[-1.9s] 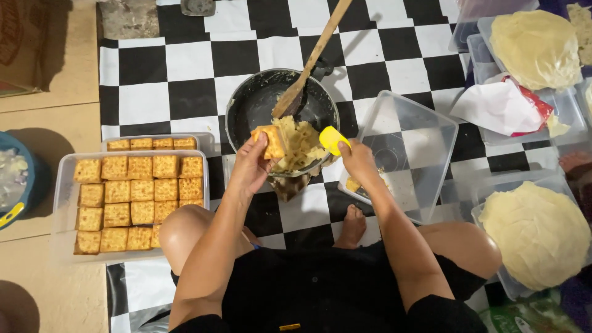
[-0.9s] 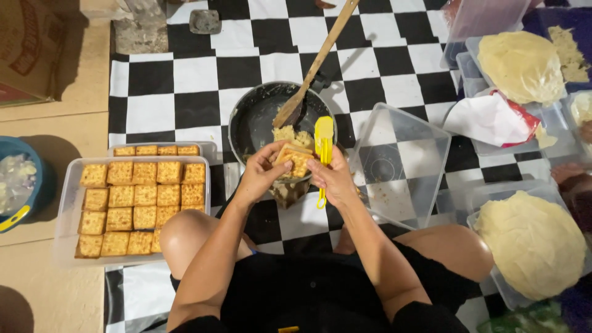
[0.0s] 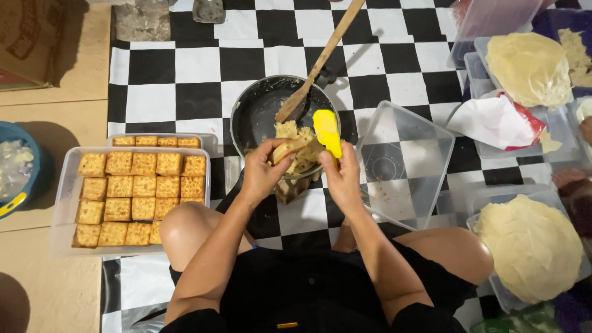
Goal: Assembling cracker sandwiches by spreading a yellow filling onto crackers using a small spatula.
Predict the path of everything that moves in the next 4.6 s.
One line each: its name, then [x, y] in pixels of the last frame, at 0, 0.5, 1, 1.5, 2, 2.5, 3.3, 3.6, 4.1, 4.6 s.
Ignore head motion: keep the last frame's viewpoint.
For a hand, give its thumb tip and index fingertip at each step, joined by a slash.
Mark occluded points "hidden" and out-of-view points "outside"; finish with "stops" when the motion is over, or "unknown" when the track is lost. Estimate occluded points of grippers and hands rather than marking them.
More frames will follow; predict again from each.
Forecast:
small yellow spatula: [331, 143] [297, 148] [308, 164] [318, 160] [330, 153] [333, 152] [319, 149] [323, 144] [327, 148] [321, 149]
right hand: [323, 154]/[329, 145] [305, 163]/[303, 142] [316, 174]/[305, 156] [312, 163]/[327, 165] [328, 150]/[336, 159] [330, 150]/[338, 159] [315, 153]/[324, 152] [322, 148]/[327, 148] [327, 148]/[332, 151] [321, 150]/[326, 154]

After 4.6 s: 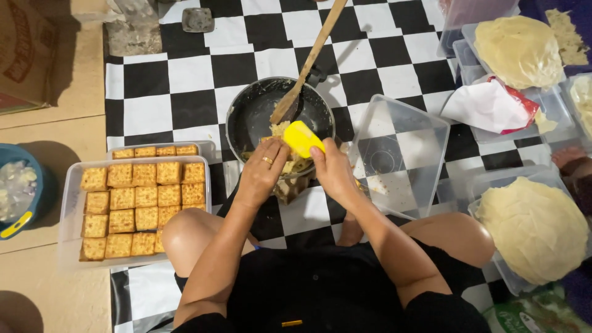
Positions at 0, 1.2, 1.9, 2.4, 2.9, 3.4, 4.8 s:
square cracker sandwich: [276, 148] [287, 159] [276, 155] [271, 148] [270, 150] [269, 152] [269, 142]
small yellow spatula: [314, 148] [322, 157] [312, 162] [332, 147] [354, 161] [307, 155] [300, 145]
left hand: [285, 150]/[290, 143] [301, 174]/[286, 143] [285, 154]/[279, 145] [286, 158]/[270, 142] [278, 157]/[271, 142] [277, 154]/[274, 140] [259, 135]/[262, 135]
right hand: [314, 149]/[320, 152] [299, 167]/[313, 150] [307, 165]/[322, 169] [331, 144]/[336, 151] [352, 163]/[360, 165] [300, 152]/[312, 157] [283, 145]/[289, 138]

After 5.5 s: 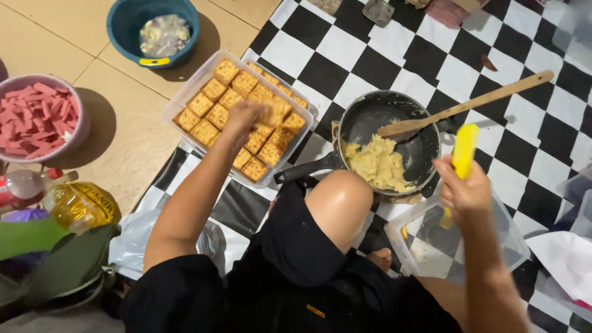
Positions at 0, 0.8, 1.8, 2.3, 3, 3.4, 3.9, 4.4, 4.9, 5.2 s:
square cracker sandwich: [271, 113] [283, 122] hidden hidden hidden hidden hidden hidden hidden hidden
small yellow spatula: [461, 166] [483, 195] [548, 253] [411, 213] stops
red and yellow cracker packet: hidden hidden [402, 307] [402, 307] [402, 307] [402, 307] [402, 307] [385, 290] [382, 298] [385, 289]
small red-handled knife: hidden hidden hidden hidden [419, 310] [406, 296] hidden hidden hidden hidden
left hand: [266, 107]/[261, 109] [279, 118]/[277, 117] [292, 97]/[286, 85] [380, 146]/[377, 133] [408, 174]/[413, 161] [417, 147]/[428, 136] [510, 331]/[542, 325] [405, 269]/[410, 262] [370, 294]/[375, 278] [381, 298]/[376, 276]
right hand: [442, 166]/[444, 158] [464, 184]/[467, 176] [552, 254]/[554, 254] [418, 220]/[432, 220] outside/[419, 332] [395, 298]/[399, 312] outside [390, 297]/[396, 299] [400, 325]/[403, 321] [386, 298]/[394, 298]

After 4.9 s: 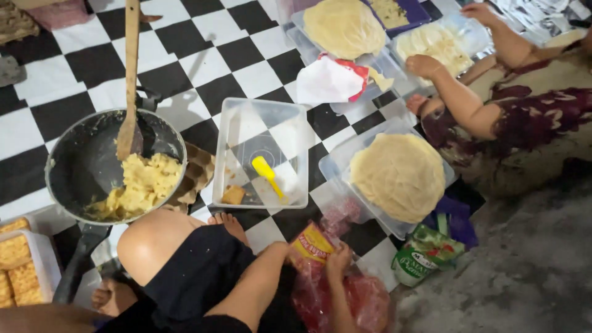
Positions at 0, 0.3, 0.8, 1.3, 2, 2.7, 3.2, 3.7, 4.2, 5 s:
red and yellow cracker packet: [313, 248] [310, 239] [328, 229] [318, 212] [294, 185] [303, 192] [294, 189] stops
small red-handled knife: hidden hidden hidden [359, 243] [337, 202] [327, 201] [303, 206] [296, 209] [295, 212] [293, 207]
left hand: [299, 260]/[293, 244] [308, 253]/[293, 241] [339, 254]/[341, 226] [318, 217]/[309, 179] [286, 194]/[282, 164] [293, 213]/[286, 187] [284, 204]/[276, 184] [288, 212]/[277, 192] stops
right hand: [340, 248]/[339, 242] [320, 240]/[325, 234] [338, 243]/[336, 247] [354, 241]/[350, 241] [332, 198]/[334, 193] [334, 194]/[326, 194] [297, 216]/[299, 208] [291, 214]/[294, 213] [292, 216]/[295, 217] [292, 216]/[296, 219]

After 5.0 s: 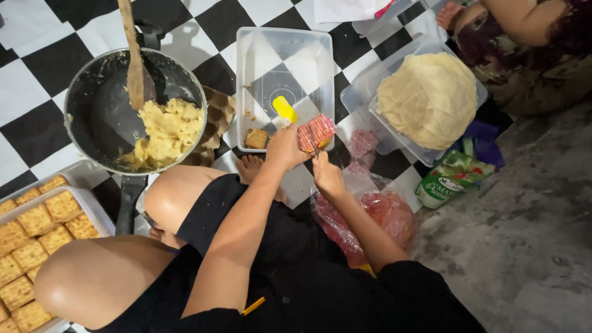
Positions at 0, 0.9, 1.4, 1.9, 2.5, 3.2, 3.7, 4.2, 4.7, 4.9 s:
red and yellow cracker packet: [314, 135] [313, 136] [310, 136] [304, 140] [304, 135] [298, 137] stops
small red-handled knife: [315, 151] [312, 153] [312, 157] [312, 164] [308, 160] [306, 165] [311, 169] [312, 170] [306, 162] [310, 169]
left hand: [311, 156]/[297, 136] [307, 155]/[288, 108] [304, 150]/[287, 101] [300, 148]/[295, 122] [307, 143]/[291, 124] [299, 134]/[285, 124] [296, 131]/[283, 121] [293, 131]/[282, 118] [295, 131]/[280, 113] [293, 130]/[278, 113]
right hand: [315, 160]/[319, 163] [314, 162]/[316, 163] [314, 167]/[316, 171] [318, 178]/[319, 181] [312, 171]/[315, 173] [309, 179]/[312, 180] [316, 184]/[317, 186] [319, 188]/[320, 188] [315, 176]/[315, 178] [319, 186]/[318, 187]

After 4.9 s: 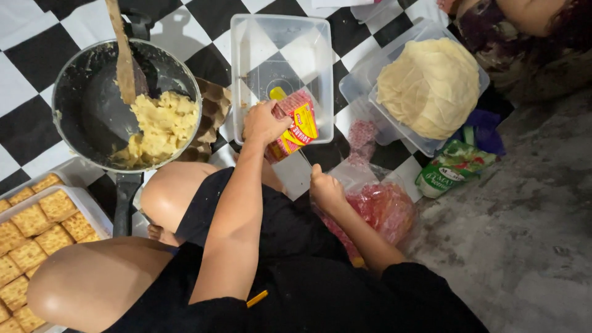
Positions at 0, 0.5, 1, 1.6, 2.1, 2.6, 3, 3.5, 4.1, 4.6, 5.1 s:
red and yellow cracker packet: [292, 126] [293, 127] [293, 127] [293, 128] [296, 128] [293, 127] [292, 129] [293, 129] [288, 131] [286, 128] [285, 106]
small red-handled knife: [308, 161] [303, 152] [297, 146] [297, 146] [300, 151] [301, 155] [302, 160] [301, 157] [302, 157] [323, 180] [323, 180]
left hand: [290, 121]/[275, 104] [289, 126]/[278, 105] [292, 128]/[280, 107] [292, 126]/[278, 108] [293, 125]/[284, 109] [289, 121]/[279, 109] [287, 123]/[277, 116] [289, 122]/[279, 117] [282, 119]/[275, 112] [279, 114]/[272, 109] [273, 75]/[243, 75]
right hand: [317, 178]/[316, 179] [307, 164]/[310, 167] [299, 156]/[301, 159] [302, 162]/[302, 154] [306, 162]/[305, 163] [306, 168]/[308, 169] [308, 175]/[309, 173] [303, 170]/[307, 167] [306, 175]/[306, 161] [317, 146]/[329, 133] [299, 82]/[297, 87]

